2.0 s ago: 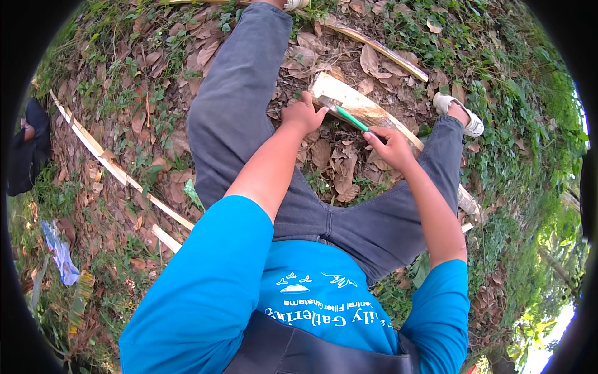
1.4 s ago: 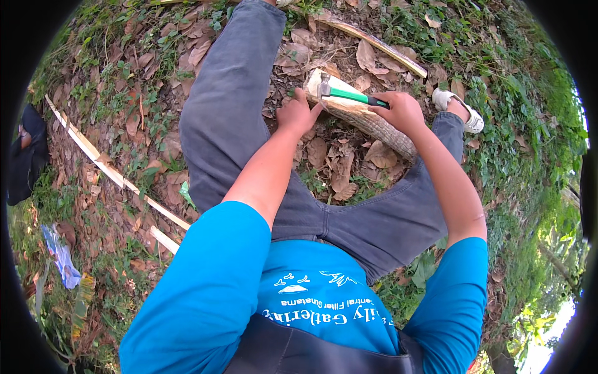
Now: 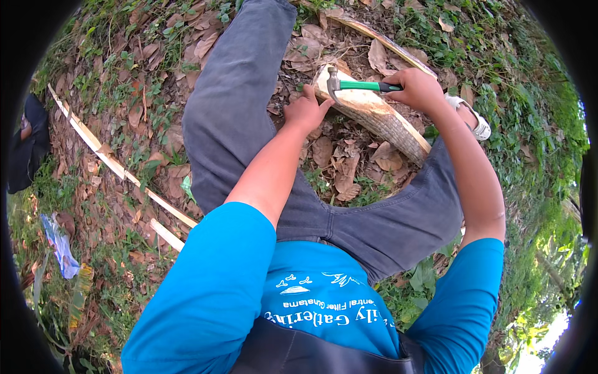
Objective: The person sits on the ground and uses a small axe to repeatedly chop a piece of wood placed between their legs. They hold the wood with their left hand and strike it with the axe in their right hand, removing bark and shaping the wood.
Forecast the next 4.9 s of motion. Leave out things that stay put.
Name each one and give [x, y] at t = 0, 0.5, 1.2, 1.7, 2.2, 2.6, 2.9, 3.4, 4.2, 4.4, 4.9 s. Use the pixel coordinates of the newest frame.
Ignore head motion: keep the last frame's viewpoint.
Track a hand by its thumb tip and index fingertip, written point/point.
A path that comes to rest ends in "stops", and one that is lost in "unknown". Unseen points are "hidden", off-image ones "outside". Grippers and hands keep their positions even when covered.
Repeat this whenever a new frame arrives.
claw hammer with green and black handle: [364, 86] [402, 91] [347, 93] [359, 88] [363, 90] [365, 86] [374, 110] [348, 102] [398, 139] [364, 84] [394, 150]
left hand: [332, 102]/[302, 86] [330, 96]/[306, 83] [334, 97]/[314, 82] [334, 96]/[314, 84] stops
right hand: [392, 102]/[386, 90] [388, 118]/[375, 116] [347, 118]/[351, 116] [354, 110]/[356, 115] [356, 112]/[356, 115] [361, 109]/[364, 113] [358, 125]/[359, 119] [350, 122]/[352, 119] [362, 124]/[361, 117] [352, 108]/[351, 107] [384, 157]/[380, 153]

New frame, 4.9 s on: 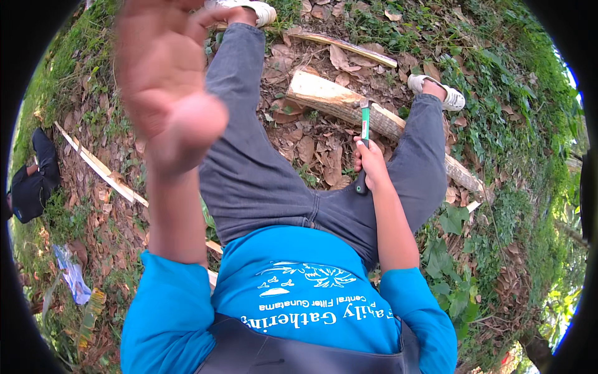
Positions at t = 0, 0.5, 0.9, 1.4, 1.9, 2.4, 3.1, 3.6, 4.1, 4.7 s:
claw hammer with green and black handle: [365, 133] [356, 130] [361, 134] [394, 137] [386, 129] [382, 126] [367, 125] [364, 124] [360, 112] [364, 48]
long split log with bark and a shaved end: [385, 122] [385, 122] [385, 122] [361, 111] [367, 121] [370, 121] [368, 119] [378, 118] [381, 113] [367, 106]
left hand: [160, 120]/outside outside [327, 367]/[518, 97] [309, 113]/[311, 81] [282, 76]/[278, 70] [289, 73]/[286, 71] [290, 93]/[279, 87] [298, 90]/[288, 79] [306, 80]/[288, 74] [316, 77]/[300, 79]
right hand: [358, 142]/[354, 140] [349, 136]/[345, 139] [355, 136]/[353, 143] [387, 131]/[382, 139] [376, 129]/[374, 137] [372, 129]/[370, 137] [357, 129]/[353, 135] [354, 129]/[353, 138] [358, 125]/[352, 124] [363, 62]/[365, 48]

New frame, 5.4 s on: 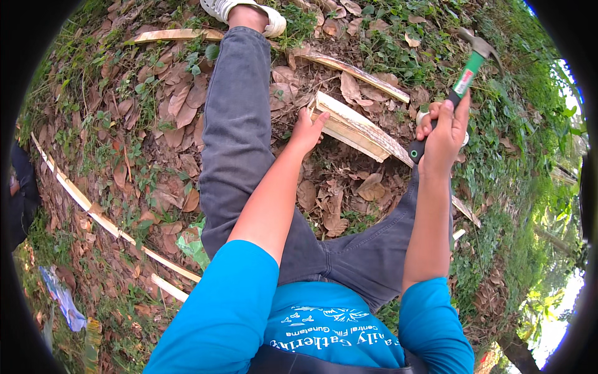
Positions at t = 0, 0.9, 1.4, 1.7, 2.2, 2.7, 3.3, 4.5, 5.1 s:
claw hammer with green and black handle: [462, 86] [414, 87] [373, 86] [450, 108] [480, 101] [474, 82] [412, 84] [381, 166] [365, 170]
long split log with bark and a shaved end: [385, 143] [383, 145] [370, 139] [382, 142] [388, 146] [389, 147] [380, 142] [389, 161] [392, 164]
left hand: [328, 112]/[312, 112] [324, 118]/[306, 106] [328, 121]/[307, 110] [331, 119]/[309, 109] [330, 119]/[309, 108] [329, 122]/[307, 110] [328, 123]/[307, 110] [312, 144]/[305, 127] outside
right hand: [444, 103]/[463, 85] [406, 111]/[419, 87] [372, 111]/[380, 84] [426, 113]/[454, 107] [464, 99]/[486, 99] [449, 80]/[468, 72] [399, 98]/[411, 82] [371, 182]/[371, 172] [351, 177]/[352, 181]

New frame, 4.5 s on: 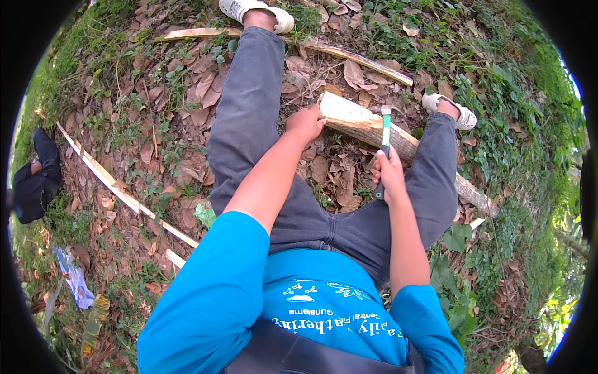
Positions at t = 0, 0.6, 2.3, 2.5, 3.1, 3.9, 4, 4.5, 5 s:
claw hammer with green and black handle: [386, 137] [373, 147] [364, 149] [367, 150] [365, 149] [362, 146] [361, 146] [388, 150] [375, 154]
left hand: [323, 123]/[316, 109] outside [283, 115]/[283, 111] [273, 129]/[274, 124] [273, 133]/[270, 130] [288, 111]/[283, 109] [290, 111]/[285, 108] [323, 126]/[322, 124] [348, 151]/[347, 150]
right hand: [378, 152]/[378, 145] [361, 154]/[362, 159] [358, 149]/[357, 156] [358, 150]/[358, 157] [356, 146]/[357, 154] [353, 149]/[354, 154] [352, 149]/[353, 154] [380, 150]/[378, 153] [354, 160]/[362, 160]

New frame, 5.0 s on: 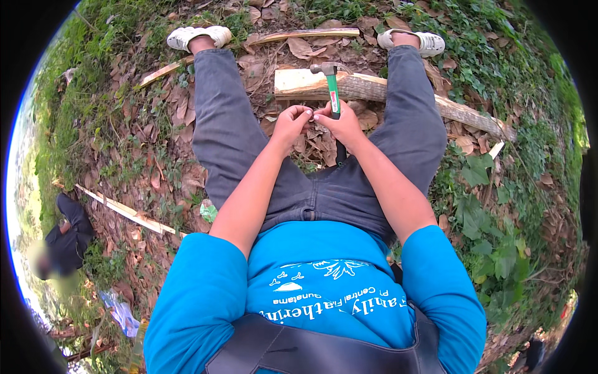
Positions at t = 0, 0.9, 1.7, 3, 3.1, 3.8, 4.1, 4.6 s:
claw hammer with green and black handle: [335, 103] [387, 90] [400, 87] [383, 95] [382, 91] [371, 90] [357, 98] [363, 95]
long split log with bark and a shaved end: [372, 89] [364, 87] [368, 101] [357, 85] stops
left hand: [310, 111]/[311, 112] [314, 112]/[307, 83] [295, 110]/[300, 83] [303, 75]/[302, 63] [236, 35]/[234, 40] [338, 92]/[338, 85] [336, 99]/[340, 93] [321, 78]/[322, 77]
right hand: [315, 116]/[325, 114] [365, 86]/[375, 86] [385, 77]/[392, 78] [364, 88]/[370, 92] [362, 85]/[369, 90] [351, 88]/[357, 92] [338, 99]/[343, 102] [346, 94]/[350, 100]

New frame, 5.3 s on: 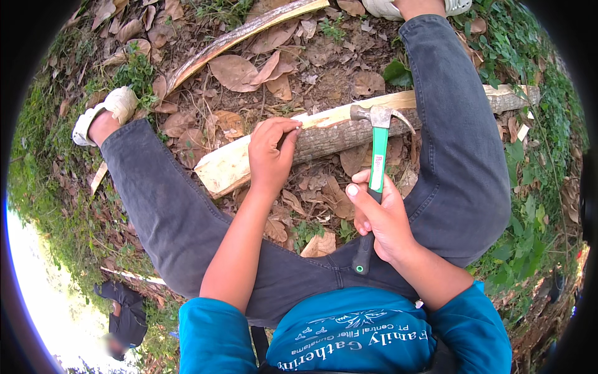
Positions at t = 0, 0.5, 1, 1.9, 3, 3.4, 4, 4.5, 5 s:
claw hammer with green and black handle: [377, 175] [377, 175] [377, 175] [376, 174] [357, 167] [338, 159] [345, 160] [383, 180] [378, 192]
left hand: [297, 131]/[298, 125] [298, 133]/[296, 128] [298, 134]/[297, 129] [296, 135]/[297, 131] [305, 118]/[301, 116] stops
right hand: [351, 188]/[357, 180] [351, 188]/[357, 181] [352, 188]/[357, 182] [352, 187]/[357, 180] [352, 179]/[341, 164] [339, 174]/[330, 159] [342, 178]/[327, 162] [367, 199]/[348, 172] [355, 211]/[343, 175]

